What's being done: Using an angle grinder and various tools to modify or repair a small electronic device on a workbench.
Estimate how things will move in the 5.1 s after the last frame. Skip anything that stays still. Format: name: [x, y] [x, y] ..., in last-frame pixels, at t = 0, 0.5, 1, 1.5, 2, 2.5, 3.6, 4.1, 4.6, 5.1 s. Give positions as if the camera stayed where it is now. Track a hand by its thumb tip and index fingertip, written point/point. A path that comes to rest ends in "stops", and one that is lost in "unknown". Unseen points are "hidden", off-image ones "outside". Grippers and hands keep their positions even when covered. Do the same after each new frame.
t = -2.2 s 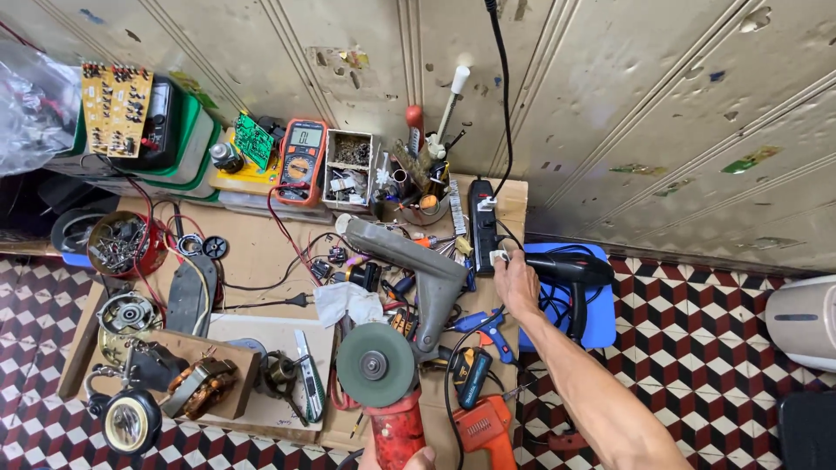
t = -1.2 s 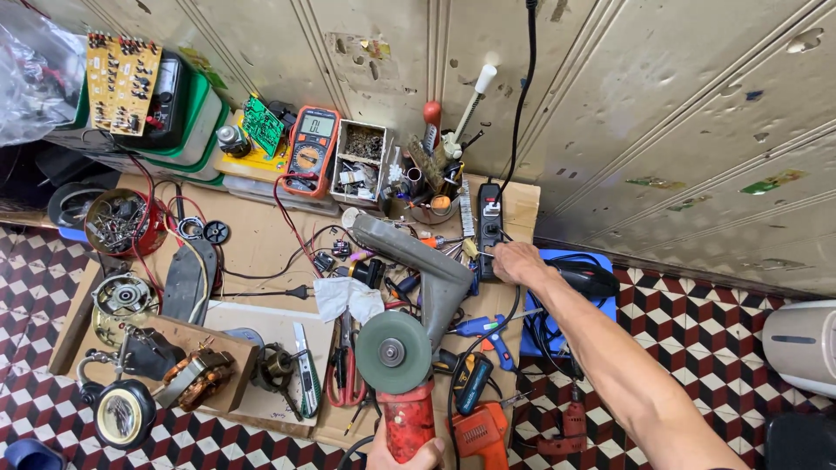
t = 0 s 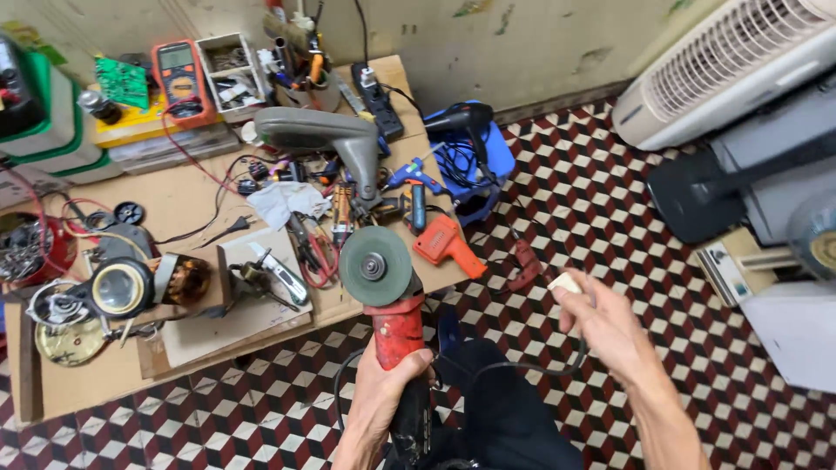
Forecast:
red angle grinder with green disc: [395, 326] [532, 306] [652, 181] [639, 129] [591, 136] [538, 169] [519, 195] stops
white power plug on black cord: [563, 285] [724, 273] [760, 148] [672, 112] [616, 158] [562, 200] [562, 200] [562, 200] hidden hidden
thin metal rod with looped end: hidden [784, 286] outside [770, 46] [679, 108] [604, 151] [608, 134] [686, 109] [755, 166] [736, 345]
left hand: [425, 354]/[416, 343] [579, 343]/[561, 328] [720, 184]/[695, 182] [691, 115]/[669, 121] [627, 115]/[607, 122] [560, 150]/[548, 160] [563, 147]/[563, 150] [675, 99]/[666, 99] [742, 157]/[719, 152] [713, 375]/[651, 359]
right hand: [559, 292]/[562, 272] [756, 277]/[771, 278] outside [742, 53]/[739, 47] [682, 109]/[675, 83] [610, 153]/[601, 158] [604, 128]/[596, 136] [676, 103]/[665, 121] [736, 165]/[719, 171] [702, 330]/[685, 348]

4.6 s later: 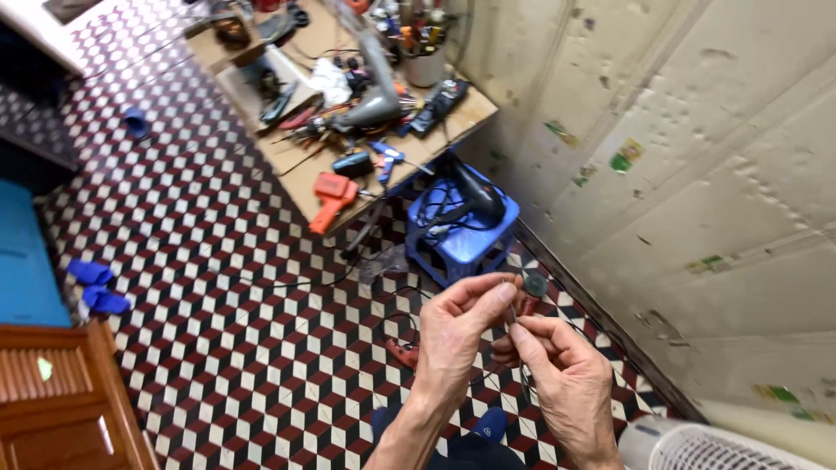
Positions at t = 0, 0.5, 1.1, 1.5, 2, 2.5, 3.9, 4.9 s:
thin metal rod with looped end: [519, 342] [275, 326] [86, 168] [86, 64] [146, 6] outside outside outside
left hand: [499, 289]/[509, 279] [218, 269]/[245, 242] [23, 111]/[55, 106] [54, 27]/[81, 41] outside outside outside outside
right hand: [520, 333]/[512, 323] [292, 300]/[280, 302] [113, 161]/[108, 175] [89, 52]/[90, 70] outside/[183, 4] outside outside outside

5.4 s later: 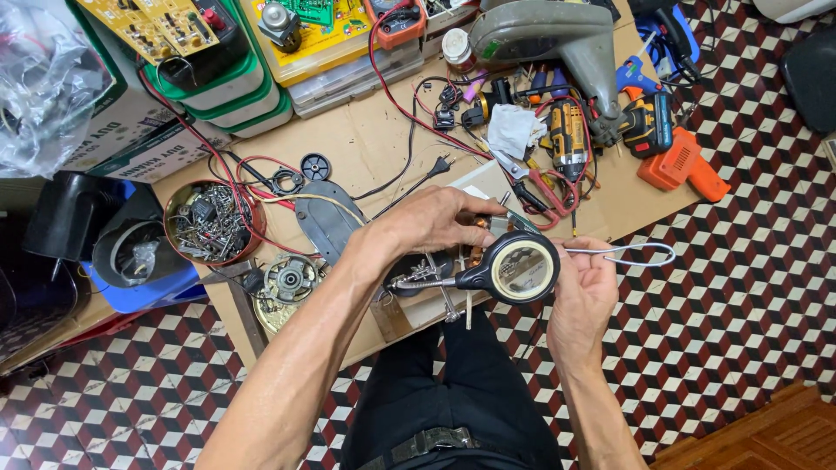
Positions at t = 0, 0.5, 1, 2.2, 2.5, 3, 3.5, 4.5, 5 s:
left hand: [492, 246]/[502, 211] [493, 244]/[502, 210] [490, 247]/[501, 211] [484, 272]/[498, 215] [477, 276]/[497, 215] stops
right hand: [562, 249]/[570, 241] [551, 250]/[564, 242] [548, 251]/[561, 243] [543, 253]/[558, 243] [544, 253]/[557, 245] [546, 250]/[558, 242] [548, 252]/[560, 243] [538, 255]/[551, 241] [532, 261]/[550, 248]

